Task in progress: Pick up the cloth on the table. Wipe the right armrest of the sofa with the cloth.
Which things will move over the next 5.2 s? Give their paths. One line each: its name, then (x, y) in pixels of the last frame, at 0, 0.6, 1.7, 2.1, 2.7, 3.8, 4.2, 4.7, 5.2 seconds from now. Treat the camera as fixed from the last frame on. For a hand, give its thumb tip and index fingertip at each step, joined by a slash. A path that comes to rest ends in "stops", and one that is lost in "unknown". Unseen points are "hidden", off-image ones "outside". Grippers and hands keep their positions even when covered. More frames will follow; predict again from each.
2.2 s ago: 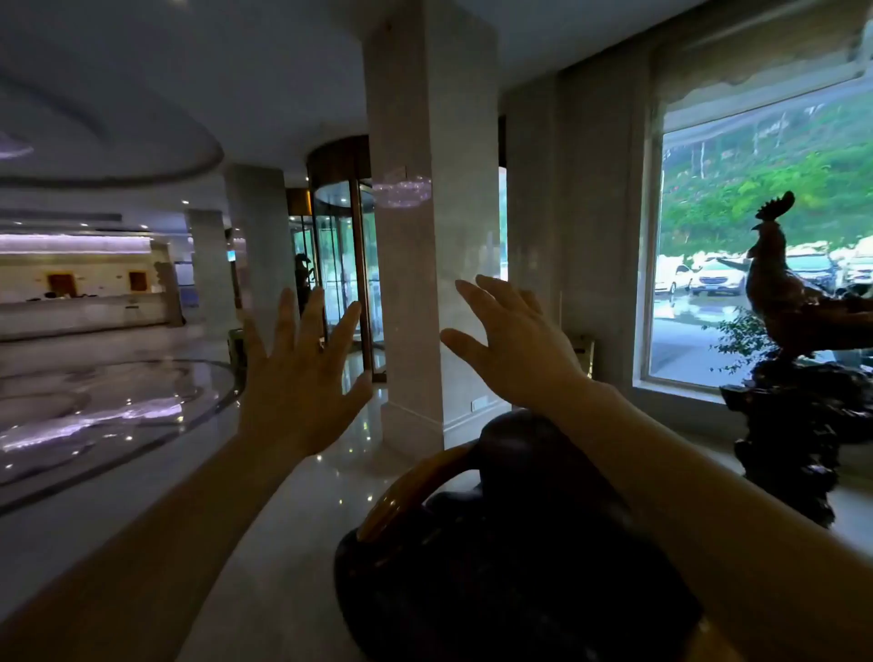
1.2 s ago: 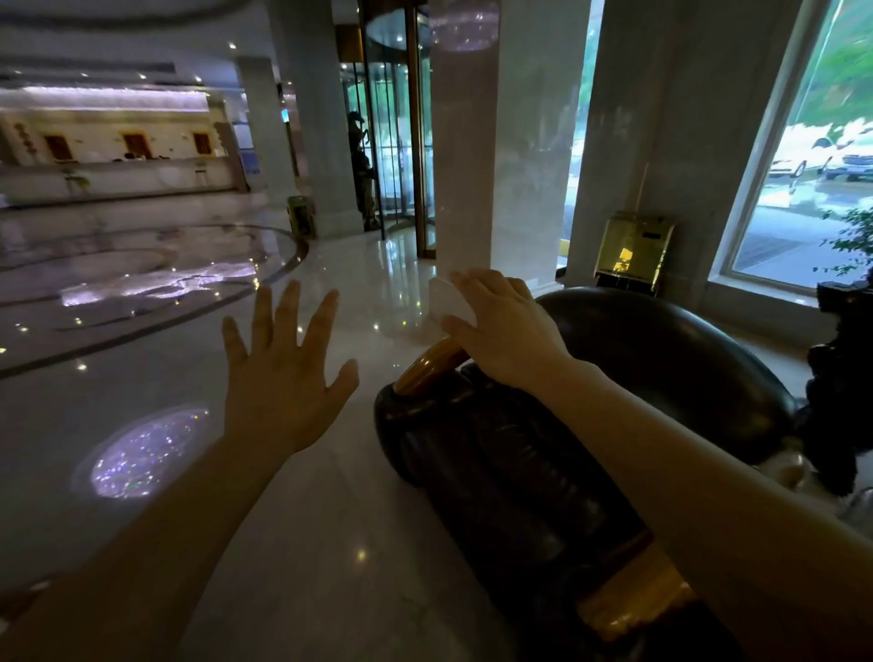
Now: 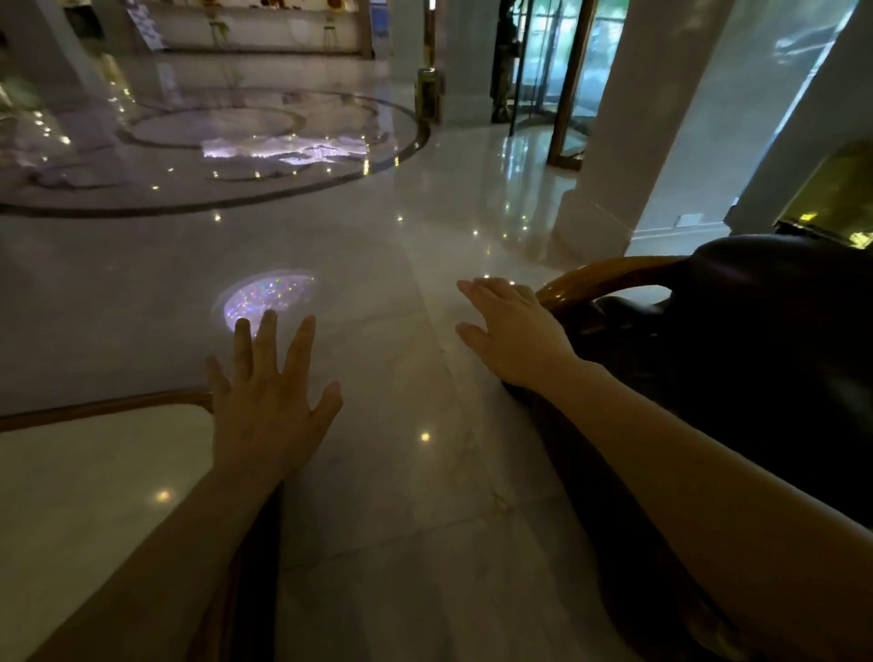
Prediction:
small black cloth: hidden (105, 618) (105, 618) (105, 618) (123, 636) (109, 452) (174, 418) (306, 426) (486, 433)
left hand: (334, 387)/(305, 326) (239, 422)/(194, 384) outside outside outside (60, 528)/outside (91, 478)/(46, 462) (213, 443)/(194, 409) (411, 424)/(397, 385)
right hand: (459, 319)/(462, 276) (342, 329)/(335, 298) (77, 530)/(64, 499) (103, 621)/(82, 602) (125, 635)/(111, 630) (107, 458)/(103, 448) (163, 425)/(166, 412) (298, 430)/(303, 418) (478, 431)/(483, 416)

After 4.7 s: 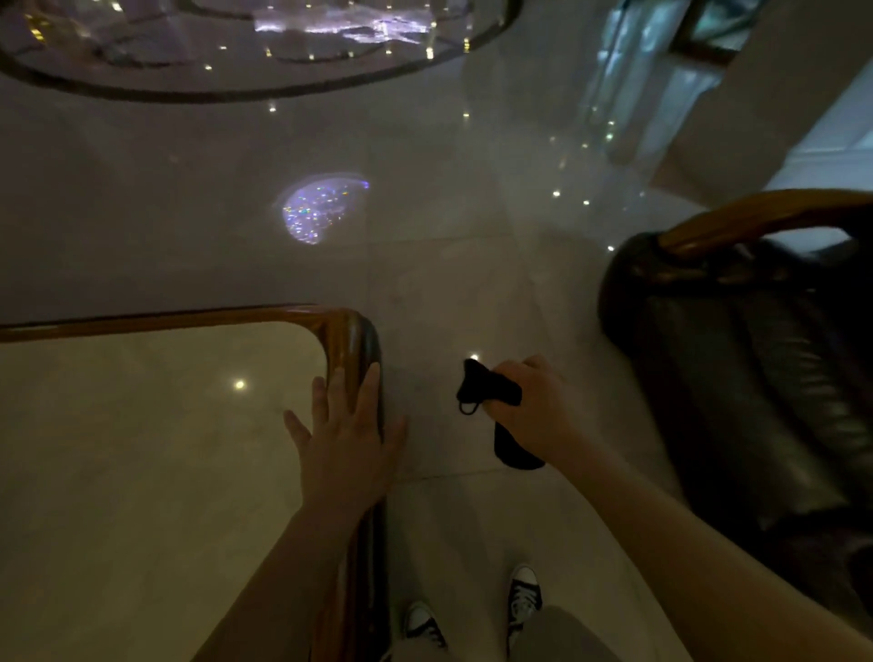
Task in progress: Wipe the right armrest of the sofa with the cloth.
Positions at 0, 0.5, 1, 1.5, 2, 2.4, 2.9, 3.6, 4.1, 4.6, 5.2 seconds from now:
small black cloth: (494, 396) (726, 433) outside outside outside outside outside outside outside outside outside
left hand: (402, 411)/(369, 363) (643, 416)/(611, 358) (861, 447)/(843, 382) outside outside outside outside outside outside outside outside
right hand: (487, 400)/(488, 385) (721, 431)/(725, 412) outside outside outside outside outside outside outside outside outside

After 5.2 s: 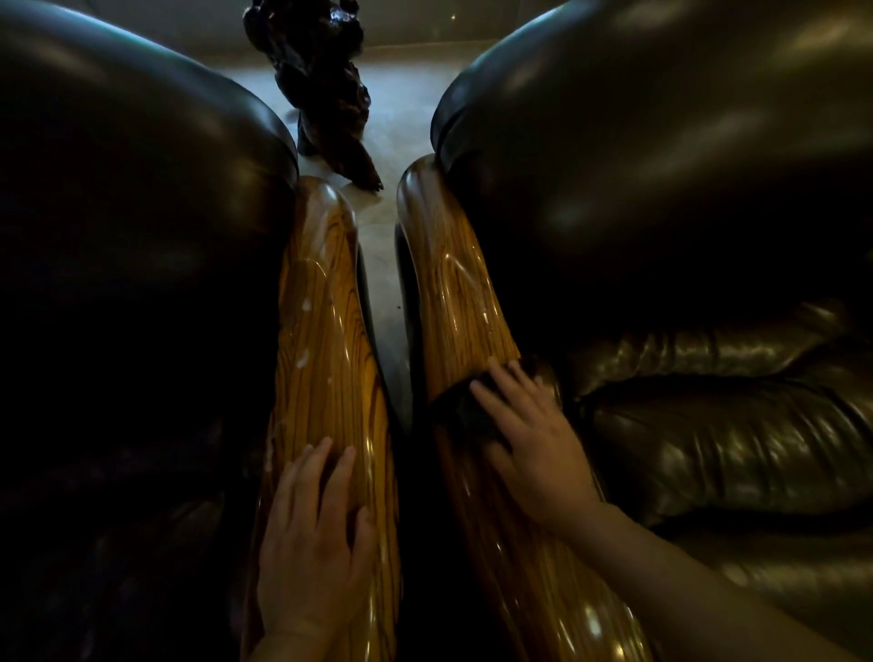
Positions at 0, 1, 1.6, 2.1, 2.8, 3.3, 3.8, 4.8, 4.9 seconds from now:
small black cloth: (477, 401) (463, 287) (428, 286) (429, 270) (467, 317) (509, 419) (495, 482) (222, 546) (244, 592)
left hand: (363, 509)/(347, 450) (364, 508)/(347, 448) (364, 509)/(350, 449) (362, 508)/(347, 447) (360, 504)/(345, 446) (361, 508)/(345, 450) (363, 503)/(345, 449) outside outside
right hand: (484, 437)/(474, 380) (458, 299)/(466, 264) (431, 288)/(432, 259) (406, 291)/(409, 262) (453, 331)/(453, 296) (490, 433)/(499, 387) (466, 521)/(459, 468) (206, 594)/(211, 560) (250, 627)/(231, 601)

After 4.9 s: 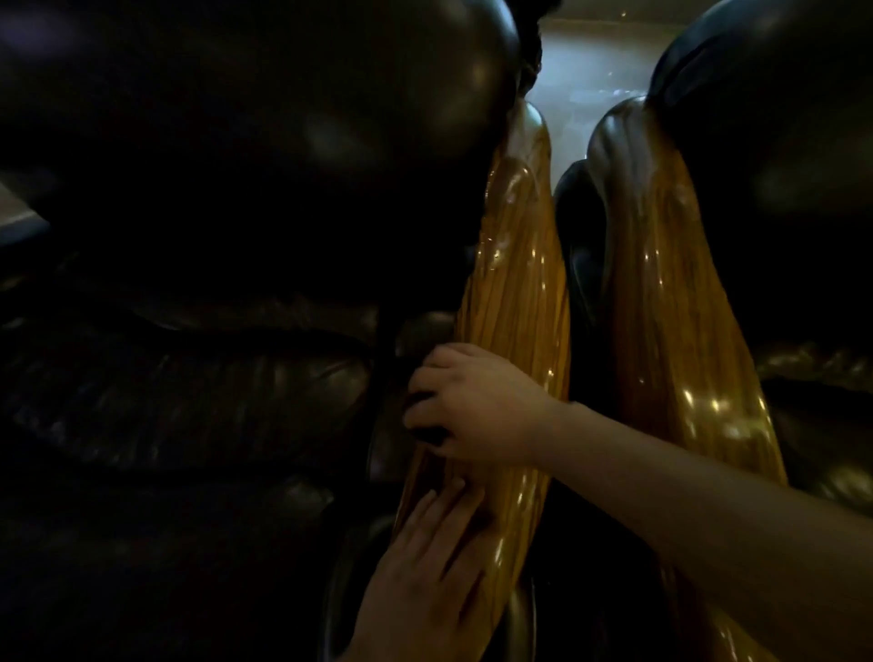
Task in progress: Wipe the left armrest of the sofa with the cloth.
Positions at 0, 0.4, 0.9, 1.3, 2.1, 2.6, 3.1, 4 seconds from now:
small black cloth: (426, 415) (424, 336) (406, 410) (466, 356) (534, 292) (534, 238) (508, 227) (523, 194)
left hand: (482, 570)/(499, 518) (492, 573)/(502, 518) (490, 581)/(497, 518) (489, 550)/(493, 505) (503, 356)/(490, 319) (503, 355)/(493, 319) (502, 359)/(491, 321) (507, 360)/(492, 307)
right hand: (429, 443)/(411, 420) (415, 351)/(411, 335) (388, 426)/(412, 411) (454, 385)/(446, 351) (519, 319)/(520, 273) (522, 252)/(524, 223) (497, 252)/(487, 222) (517, 214)/(520, 181)

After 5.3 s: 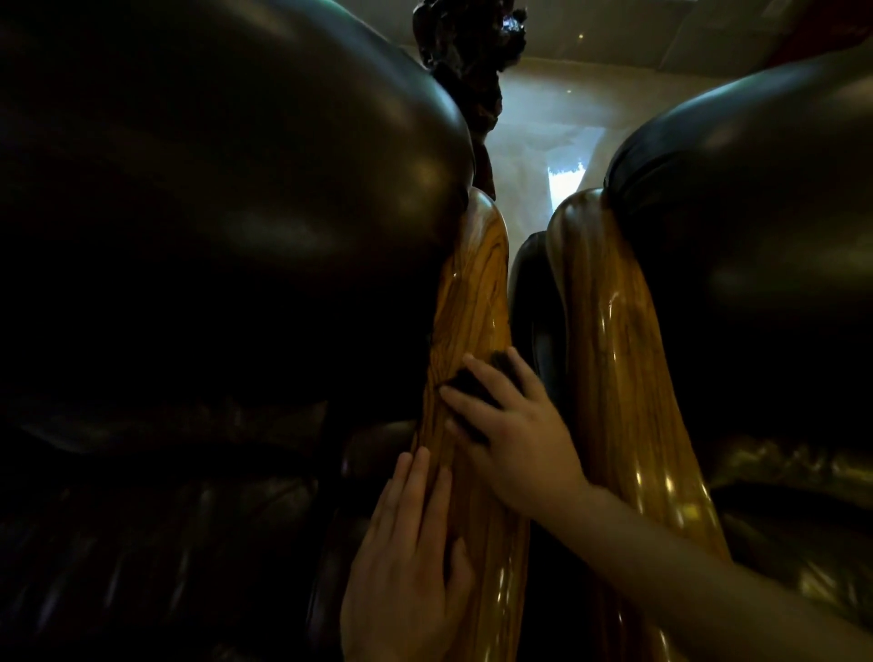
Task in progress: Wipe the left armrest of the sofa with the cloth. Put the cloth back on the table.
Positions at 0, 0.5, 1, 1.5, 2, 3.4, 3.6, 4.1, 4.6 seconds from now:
small black cloth: (480, 388) (434, 399) (466, 476) (423, 605) outside hidden hidden hidden hidden
left hand: (457, 543)/(444, 469) (447, 536)/(433, 488) outside/(403, 660) outside outside unknown
right hand: (453, 423)/(444, 382) (413, 417)/(404, 394) (419, 521)/(410, 472) (374, 660)/(365, 594) outside unknown

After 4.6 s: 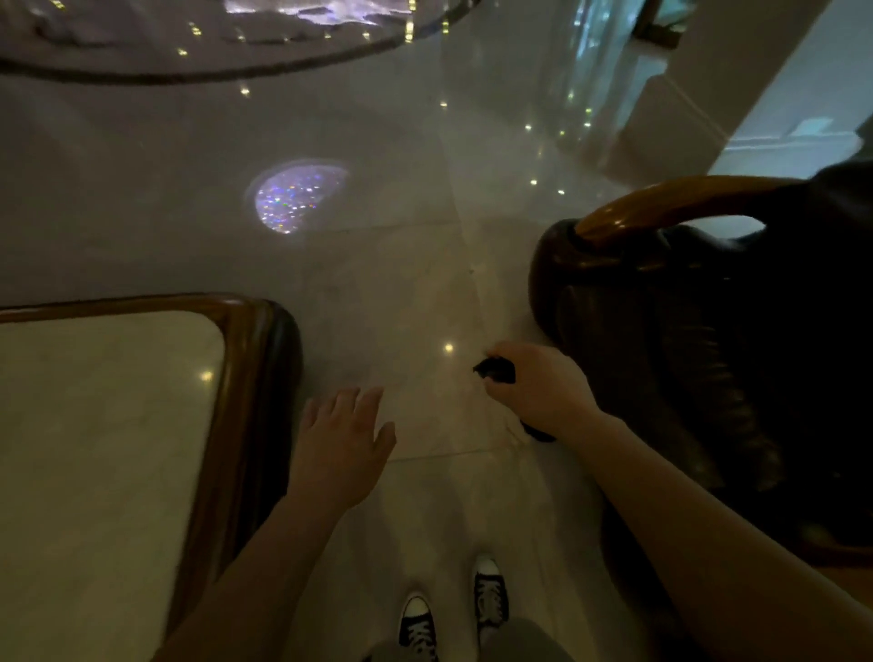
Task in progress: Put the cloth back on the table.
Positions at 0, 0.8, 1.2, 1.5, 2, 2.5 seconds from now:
small black cloth: (499, 373) (318, 414) (136, 536) (30, 606) (35, 556) (83, 516)
left hand: (389, 422)/(378, 387) (219, 525)/(183, 508) outside outside outside (64, 612)/(24, 625)
right hand: (485, 376)/(484, 348) (313, 424)/(305, 418) (115, 566)/(97, 531) (9, 634)/outside (21, 572)/(16, 558) (80, 527)/(71, 513)

